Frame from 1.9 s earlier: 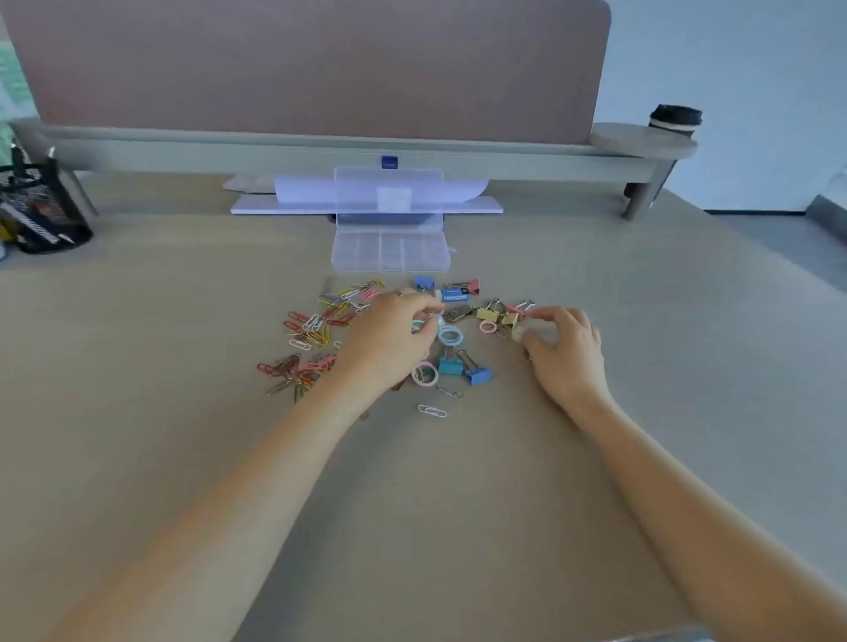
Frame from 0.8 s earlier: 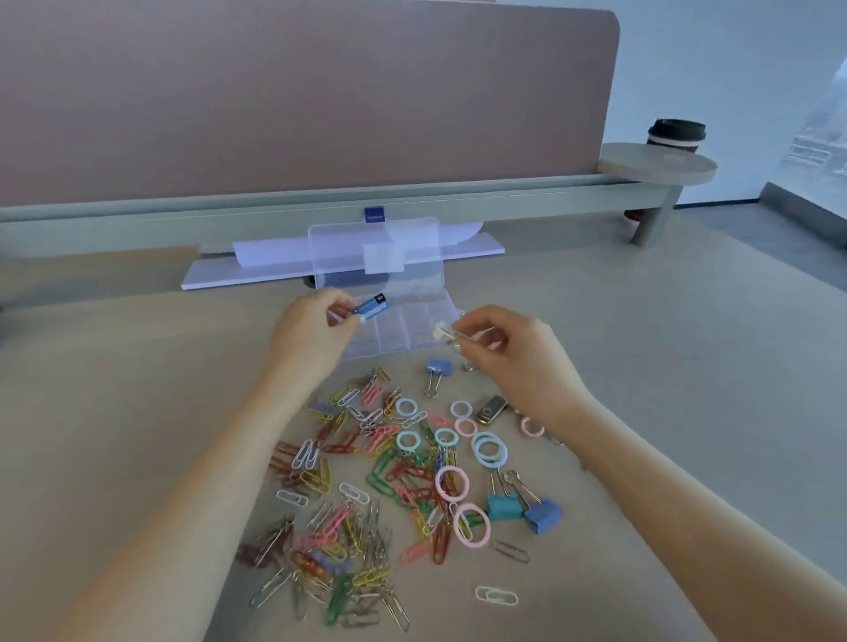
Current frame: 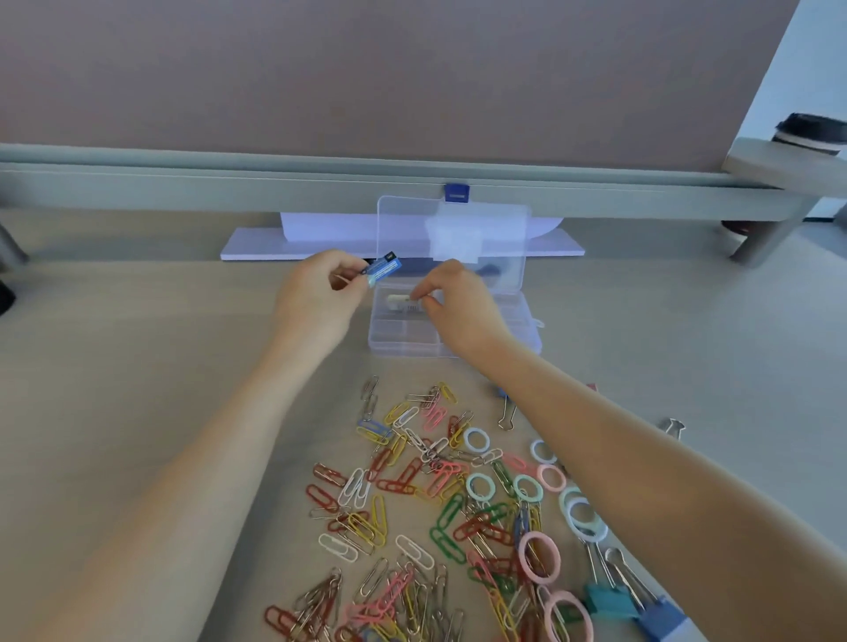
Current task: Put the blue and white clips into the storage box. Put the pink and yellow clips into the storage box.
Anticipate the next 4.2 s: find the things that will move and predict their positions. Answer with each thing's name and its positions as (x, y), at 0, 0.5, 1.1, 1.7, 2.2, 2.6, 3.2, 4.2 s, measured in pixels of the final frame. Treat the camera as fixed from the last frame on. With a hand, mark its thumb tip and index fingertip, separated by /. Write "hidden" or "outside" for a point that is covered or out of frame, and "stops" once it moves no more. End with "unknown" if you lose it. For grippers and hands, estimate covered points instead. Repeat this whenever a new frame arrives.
blue-sleeved eraser: (383, 269) (402, 321) (402, 338) (393, 339) stops
white eraser: (402, 303) hidden hidden (405, 357) stops
pink binder clip: (592, 399) (592, 399) (592, 399) (592, 373) (592, 347) (479, 318) (449, 331) hidden
pink binder clip: (664, 445) (664, 445) (664, 445) (679, 443) (692, 441) (698, 419) (516, 332) (520, 346)
clear plastic storage box: (450, 302) (449, 347) (450, 356) stops
left hand: (366, 273)/(373, 268) (383, 323)/(393, 319) (381, 331)/(391, 320) (617, 401)/(612, 372) (606, 335)/(610, 329) (478, 304)/(486, 302) (456, 325)/(468, 319) (490, 348)/(499, 349)
right hand: (432, 294)/(412, 296) (421, 334)/(410, 332) (460, 316)/(447, 311) (654, 419)/(659, 406) (660, 436)/(653, 432) (696, 422)/(692, 414) (525, 333)/(512, 332) (598, 357)/(573, 357)

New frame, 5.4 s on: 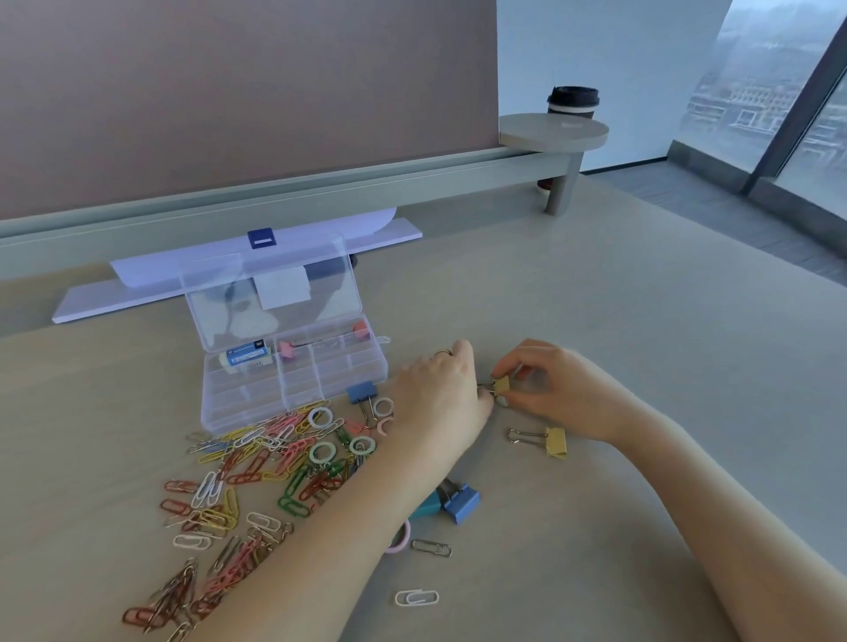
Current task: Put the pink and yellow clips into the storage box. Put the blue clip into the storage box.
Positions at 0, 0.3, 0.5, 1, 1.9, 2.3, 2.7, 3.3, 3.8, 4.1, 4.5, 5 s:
yellow binder clip: (408, 353) (397, 343) (305, 316) (317, 349) (330, 356) (321, 359) stops
yellow binder clip: (500, 385) (487, 362) (436, 337) (371, 309) (364, 344) stops
yellow binder clip: (555, 441) (555, 441) (555, 441) (555, 441) (555, 441) (555, 441) (555, 441) (557, 444) (427, 349) (346, 309) (337, 327) (343, 330)
blue binder clip: (462, 503) (462, 503) (462, 503) (462, 503) (462, 503) (462, 503) (467, 503) (486, 490) (323, 306) (291, 318) (288, 337) (291, 342)
left hand: (482, 374)/(464, 369) (405, 345)/(403, 330) (306, 320)/(313, 304) (315, 347)/(323, 344) (321, 347)/(327, 355) (416, 389)/(426, 386) (481, 499)/(483, 448) (502, 510)/(513, 502) (339, 305)/(341, 306) (295, 315)/(304, 313) (294, 331)/(298, 331) (288, 333)/(305, 331)
right hand: (500, 397)/(491, 381) (490, 369)/(483, 360) (442, 343)/(436, 335) (378, 311)/(373, 314) (370, 345)/(356, 345) (469, 377)/(449, 376) (517, 465)/(513, 403) (549, 453)/(523, 421) (434, 350)/(423, 349) (357, 310)/(342, 311) (346, 321)/(331, 326) (348, 320)/(336, 328)

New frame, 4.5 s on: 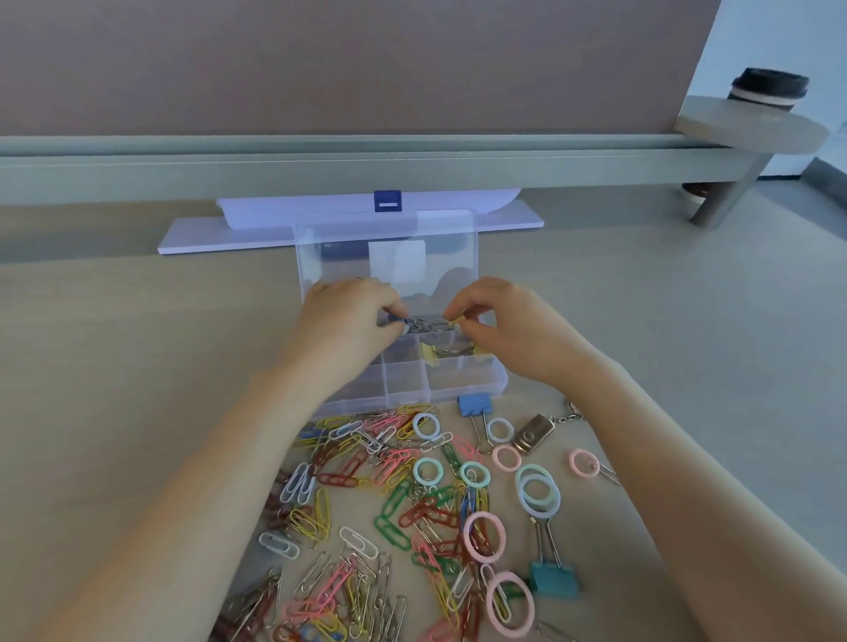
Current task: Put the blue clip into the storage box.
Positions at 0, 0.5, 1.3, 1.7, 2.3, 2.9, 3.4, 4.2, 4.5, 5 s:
blue binder clip: (397, 322) (398, 327) (407, 327) (410, 335) (410, 335) hidden hidden hidden hidden hidden
blue binder clip: (475, 404) (475, 404) (475, 404) (469, 406) (460, 408) (460, 336) (443, 351) (437, 348) stops
teal binder clip: (553, 580) (553, 580) (553, 580) (553, 580) (573, 560) (595, 539) (517, 298) (438, 315) stops
left hand: (404, 316)/(407, 316) (397, 316)/(412, 316) (421, 322)/(437, 317) (466, 402)/(539, 391) (473, 422)/(487, 394) (471, 336)/(461, 317) (441, 330)/(457, 330) (398, 326)/(413, 307) stops
right hand: (464, 316)/(444, 318) (465, 314)/(447, 320) (508, 315)/(483, 313) (555, 417)/(535, 418) (525, 594)/(582, 549) (593, 571)/(580, 530) (522, 310)/(515, 295) (452, 315)/(433, 318) (469, 314)/(442, 300) (462, 323)/(429, 317)

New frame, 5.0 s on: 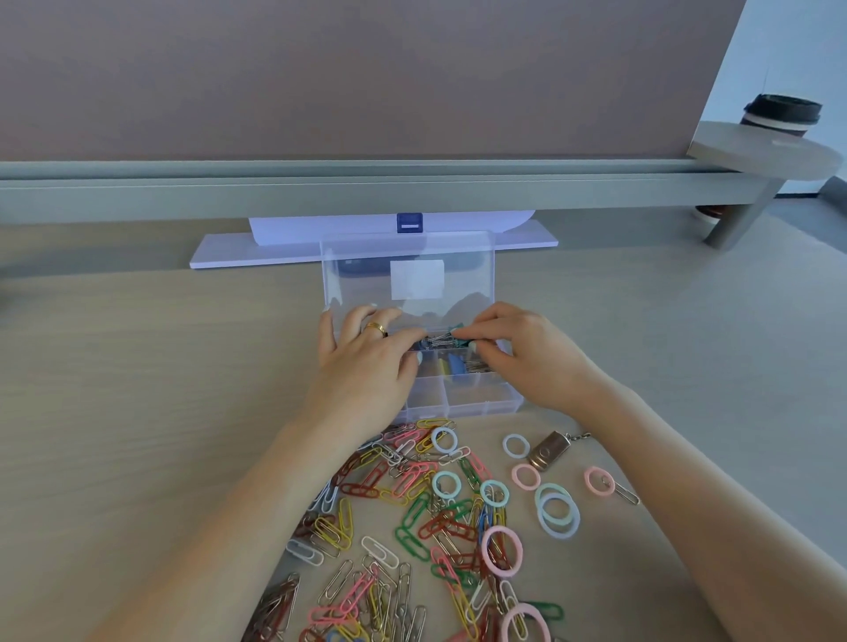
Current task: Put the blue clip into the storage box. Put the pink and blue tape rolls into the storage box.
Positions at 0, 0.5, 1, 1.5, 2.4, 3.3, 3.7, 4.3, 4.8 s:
teal binder clip: (458, 335) (441, 339) (457, 290) (441, 320) (437, 343) (434, 336) (433, 347) stops
left hand: (416, 340)/(430, 321) (421, 335)/(426, 326) (441, 296)/(461, 303) (414, 325)/(430, 295) (426, 341)/(439, 315) (447, 345)/(445, 340) (443, 348)/(449, 329) (468, 493)/(486, 483) (454, 498)/(470, 489)
right hand: (480, 340)/(448, 333) (452, 331)/(438, 317) (443, 308)/(433, 296) (462, 322)/(461, 327) (471, 334)/(461, 340) (470, 319)/(446, 334) (508, 346)/(470, 335) (588, 456)/(576, 452) (585, 473)/(590, 472)

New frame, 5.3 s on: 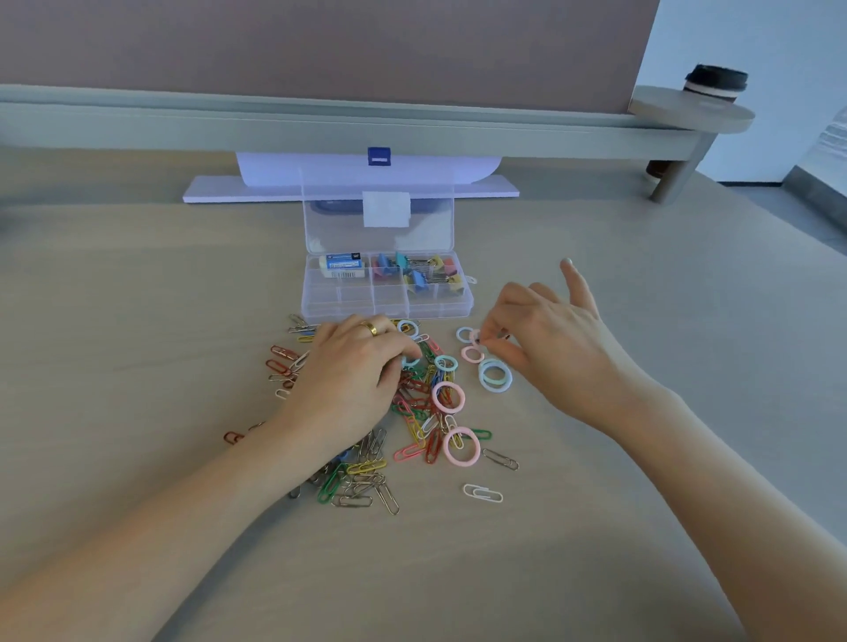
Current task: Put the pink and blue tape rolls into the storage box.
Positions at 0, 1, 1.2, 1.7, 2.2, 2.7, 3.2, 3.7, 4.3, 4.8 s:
small pink and blue rings: (478, 338) (468, 350) (471, 354) (471, 335) (467, 337) (449, 357) (446, 322) (410, 320) (417, 321) (415, 294)
small light blue rings: (409, 360) hidden hidden hidden (410, 357) (405, 371) (411, 333) (402, 325) (389, 313) (400, 301)
left hand: (397, 352)/(421, 353) (393, 349)/(424, 353) (394, 350)/(425, 352) (396, 348)/(424, 352) (405, 358)/(407, 355) (408, 348)/(404, 351) (410, 319)/(408, 321) (398, 328)/(398, 310) (389, 309)/(393, 304) (398, 298)/(405, 281)
right hand: (488, 325)/(489, 329) (481, 351)/(473, 348) (480, 348)/(471, 346) (509, 363)/(483, 342) (491, 333)/(474, 332) (453, 353)/(456, 359) (452, 319)/(448, 328) (404, 321)/(406, 317) (413, 315)/(417, 321) (412, 300)/(416, 317)

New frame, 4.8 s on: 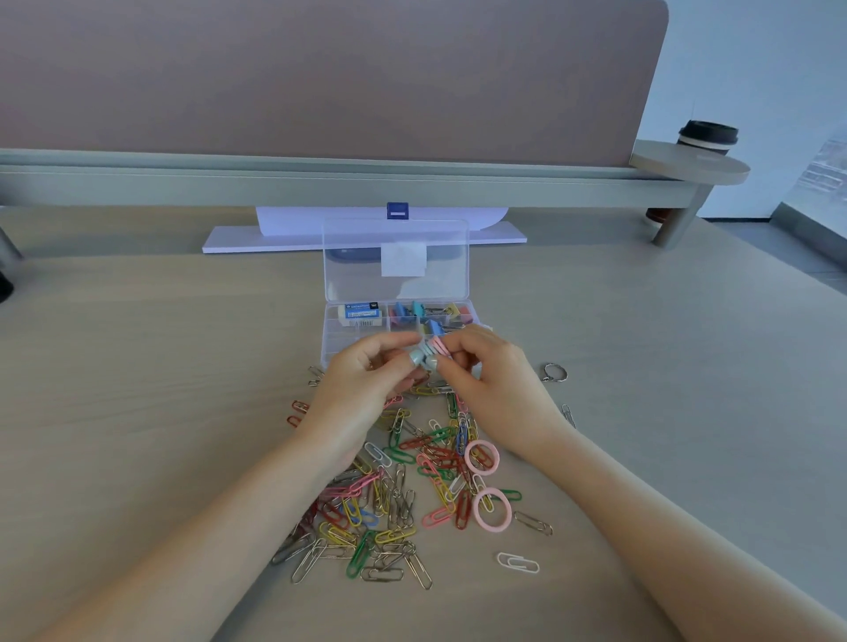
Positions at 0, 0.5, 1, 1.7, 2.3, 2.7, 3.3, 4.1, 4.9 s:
small pink and blue rings: (438, 348) (438, 356) (411, 331) (405, 335) (408, 351) (406, 346) (406, 357) stops
small light blue rings: (423, 355) (426, 357) (405, 338) hidden hidden hidden (410, 363) stops
large light blue rings: (523, 443) (523, 443) (523, 443) (523, 443) (523, 443) (523, 443) (523, 443) (545, 436) (538, 430)
large pink ring: (482, 457) (482, 457) (482, 457) (482, 457) (482, 457) (482, 457) (482, 457) (490, 444) (518, 515)
left hand: (422, 352)/(428, 335) (422, 352)/(426, 330) (371, 340)/(389, 326) (348, 342)/(368, 333) (380, 356)/(393, 335) (384, 360)/(400, 327) (380, 359)/(408, 348) (491, 441)/(491, 425) (526, 516)/(505, 522)
right hand: (435, 354)/(440, 372) (428, 370)/(448, 379) (409, 342)/(435, 353) (403, 342)/(418, 329) (402, 336)/(420, 347) (408, 341)/(430, 333) (473, 342)/(468, 354) (530, 430)/(532, 421) (531, 410)/(535, 416)

